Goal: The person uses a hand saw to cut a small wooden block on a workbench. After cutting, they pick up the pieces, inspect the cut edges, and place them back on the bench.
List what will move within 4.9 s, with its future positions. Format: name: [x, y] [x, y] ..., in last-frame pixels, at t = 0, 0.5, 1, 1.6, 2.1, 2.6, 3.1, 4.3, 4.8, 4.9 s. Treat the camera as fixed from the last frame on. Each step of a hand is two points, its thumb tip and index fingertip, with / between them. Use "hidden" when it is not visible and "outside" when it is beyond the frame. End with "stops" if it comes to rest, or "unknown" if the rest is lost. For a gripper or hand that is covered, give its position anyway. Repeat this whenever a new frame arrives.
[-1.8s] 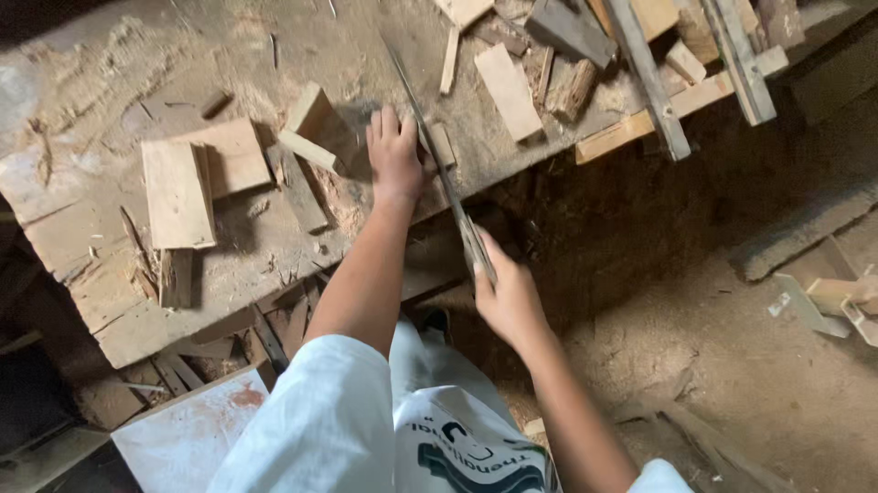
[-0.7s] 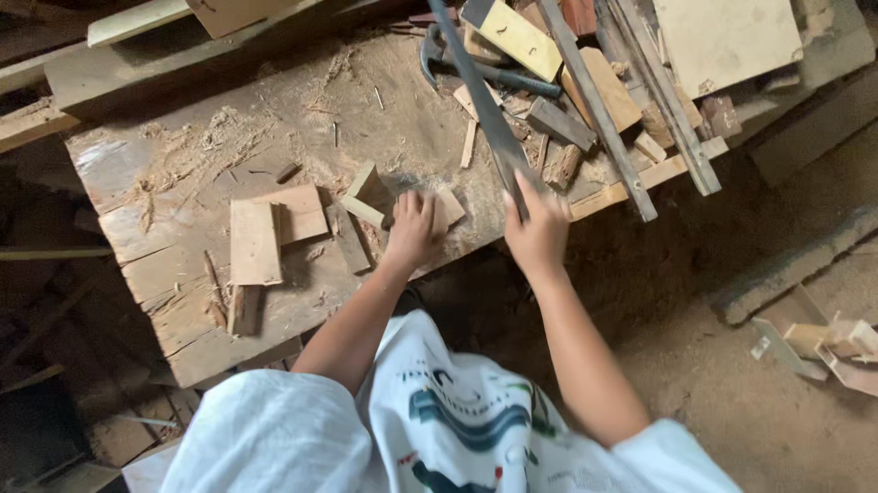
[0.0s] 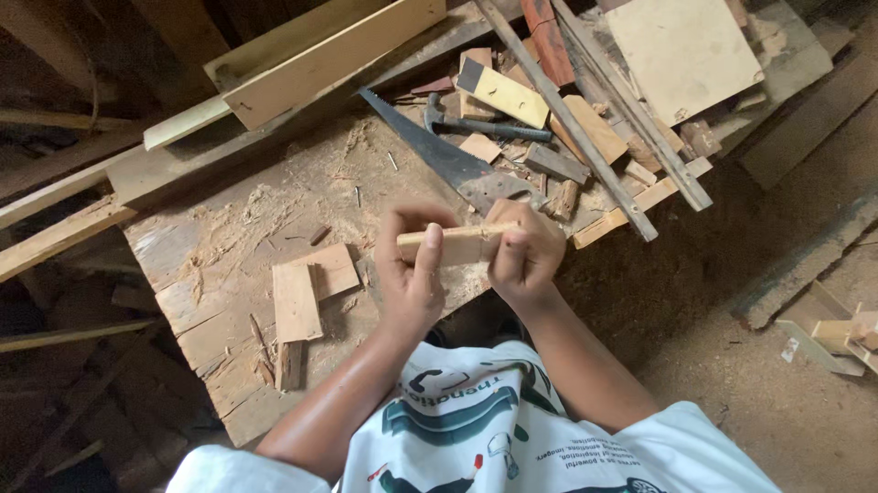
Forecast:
hand saw: [456, 164] [456, 164] [456, 164] [440, 149] [493, 222] [493, 260] [471, 282] [466, 282] [490, 263] [488, 262]
small flat wooden block: [458, 242] [456, 230] [435, 246] [447, 250] [461, 275] [454, 280] [451, 277] [450, 278] [457, 277] [457, 277]
left hand: [437, 229]/[440, 217] [432, 214]/[443, 234] [430, 245]/[429, 240] [444, 267]/[442, 236] [455, 294]/[455, 265] [449, 295]/[450, 263] [439, 252]/[426, 231] stops
right hand: [516, 235]/[498, 246] [500, 199]/[488, 222] [474, 239]/[484, 232] [475, 213]/[478, 194] [510, 314]/[509, 330] [510, 339]/[509, 344] [493, 343]/[487, 328] [505, 372]/[500, 361] [526, 356]/[517, 341] [524, 354]/[512, 341]

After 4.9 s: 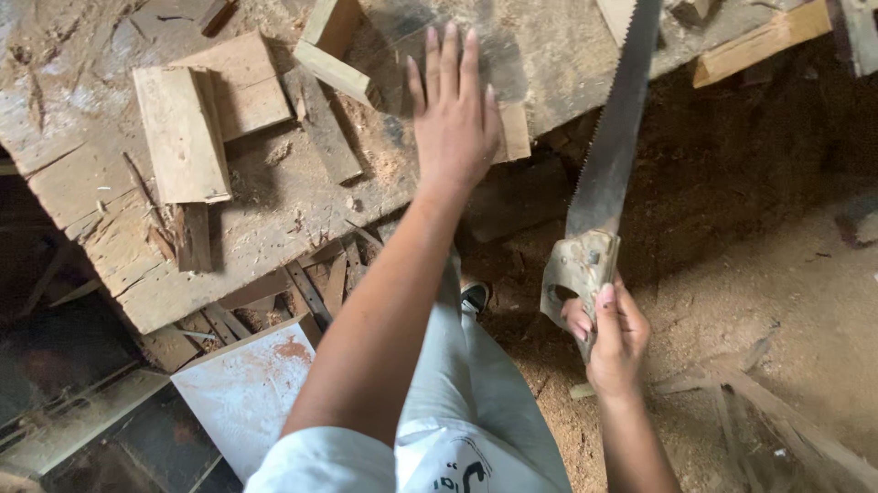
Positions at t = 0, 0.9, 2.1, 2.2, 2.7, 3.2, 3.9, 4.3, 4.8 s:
hand saw: [608, 162] [620, 171] [514, 157] [518, 189] [536, 314] [515, 97] [510, 198] [525, 297] [516, 91]
small flat wooden block: [506, 133] [484, 149] [492, 130] [492, 129] [492, 131] stops
left hand: [488, 82]/[463, 28] [464, 145]/[460, 123] [473, 107]/[468, 98] [470, 106]/[468, 99] [472, 100]/[467, 97] [469, 100]/[462, 94] [466, 102]/[461, 97] [469, 93]/[460, 95] [467, 103]/[459, 103]
right hand: [604, 292]/[586, 263] [610, 292]/[599, 255] [541, 265]/[539, 234] [544, 287]/[537, 260] [566, 413]/[563, 379] [538, 192]/[529, 160] [530, 294]/[526, 264] [547, 399]/[533, 393] [542, 203]/[523, 178]

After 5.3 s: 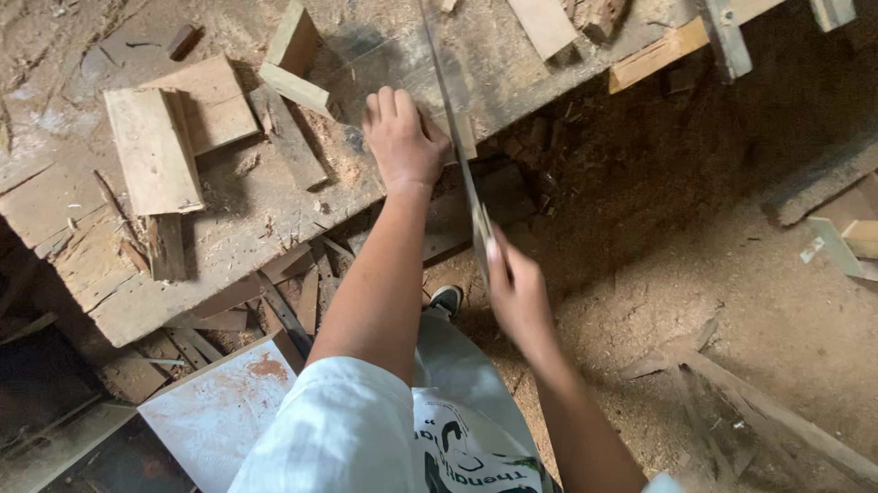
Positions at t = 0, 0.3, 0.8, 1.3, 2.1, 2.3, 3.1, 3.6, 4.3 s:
hand saw: [460, 151] [499, 290] [478, 120] [461, 128] [535, 307] [549, 204] [464, 150] [508, 288] [463, 112]
right hand: [492, 249]/[485, 232] [536, 385]/[530, 362] [502, 224]/[487, 207] [487, 221]/[479, 204] [565, 393]/[558, 379] [564, 328]/[549, 325] [495, 239]/[483, 244] [545, 384]/[534, 390] [504, 201]/[488, 188]

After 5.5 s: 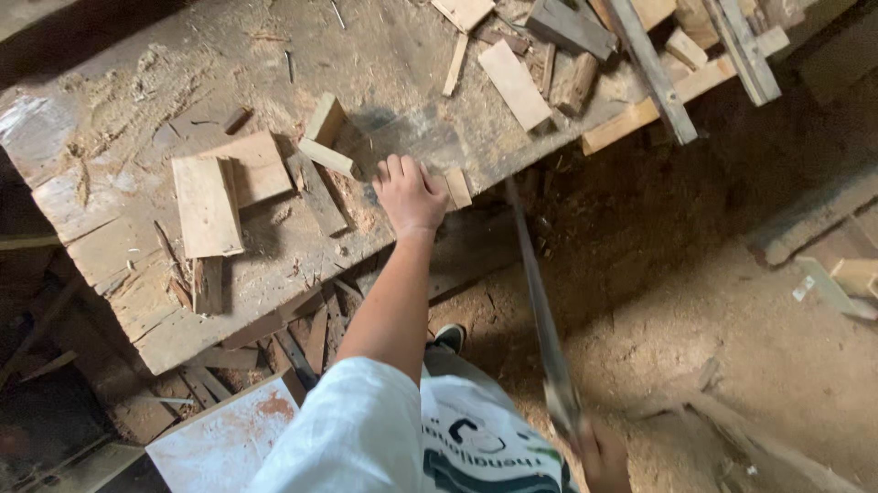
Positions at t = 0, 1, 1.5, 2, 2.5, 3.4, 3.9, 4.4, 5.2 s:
hand saw: [545, 322] [459, 158] [474, 199] [480, 246] [479, 247] [445, 150] [448, 148] [485, 234] [454, 159]
small flat wooden block: [447, 189] [447, 180] [454, 190] [460, 202] [447, 186] [445, 181] [448, 181] stops
left hand: [422, 170]/[413, 170] [431, 168]/[422, 169] [452, 174]/[432, 167] [444, 181]/[436, 182] [440, 185]/[428, 169] [445, 192]/[428, 168] [445, 185]/[433, 167] [444, 181]/[434, 169] [446, 190]/[431, 170]
right hand: [577, 417]/[566, 405] [485, 228]/[474, 230] [495, 246]/[488, 261] [510, 314]/[497, 314] [506, 309]/[504, 295] [484, 217]/[474, 216] [489, 215]/[484, 233] [520, 303]/[514, 321] [487, 227]/[479, 230]

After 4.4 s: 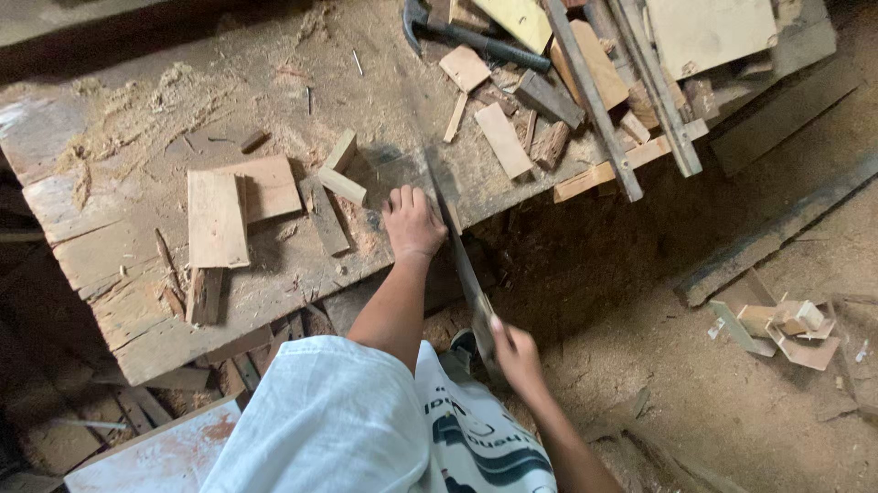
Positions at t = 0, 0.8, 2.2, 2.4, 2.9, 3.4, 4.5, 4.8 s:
hand saw: [462, 263] [443, 194] [521, 316] [473, 224] [438, 179] [476, 303] [439, 170] [437, 172]
right hand: [495, 325]/[488, 344] [471, 254]/[461, 257] [530, 410]/[524, 395] [500, 295]/[485, 307] [467, 240]/[457, 257] [508, 366]/[503, 386] [474, 230]/[474, 256] [473, 232]/[473, 256]

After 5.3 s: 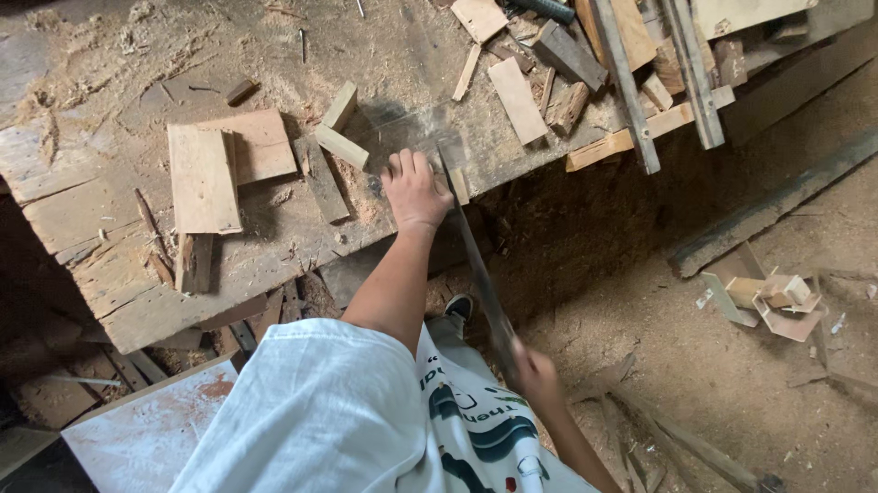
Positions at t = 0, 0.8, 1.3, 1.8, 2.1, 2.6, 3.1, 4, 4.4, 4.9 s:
hand saw: [484, 285] [446, 140] [451, 137] [467, 242] [500, 341] [458, 148] [448, 138] [516, 308] [450, 149] [456, 157]
right hand: [519, 348]/[510, 366] [479, 212]/[468, 230] [479, 202]/[471, 224] [500, 314]/[491, 329] [541, 412]/[532, 416] [489, 223]/[476, 239] [479, 203]/[470, 223] [535, 387]/[532, 394] [482, 216]/[475, 238] [481, 226]/[472, 251]

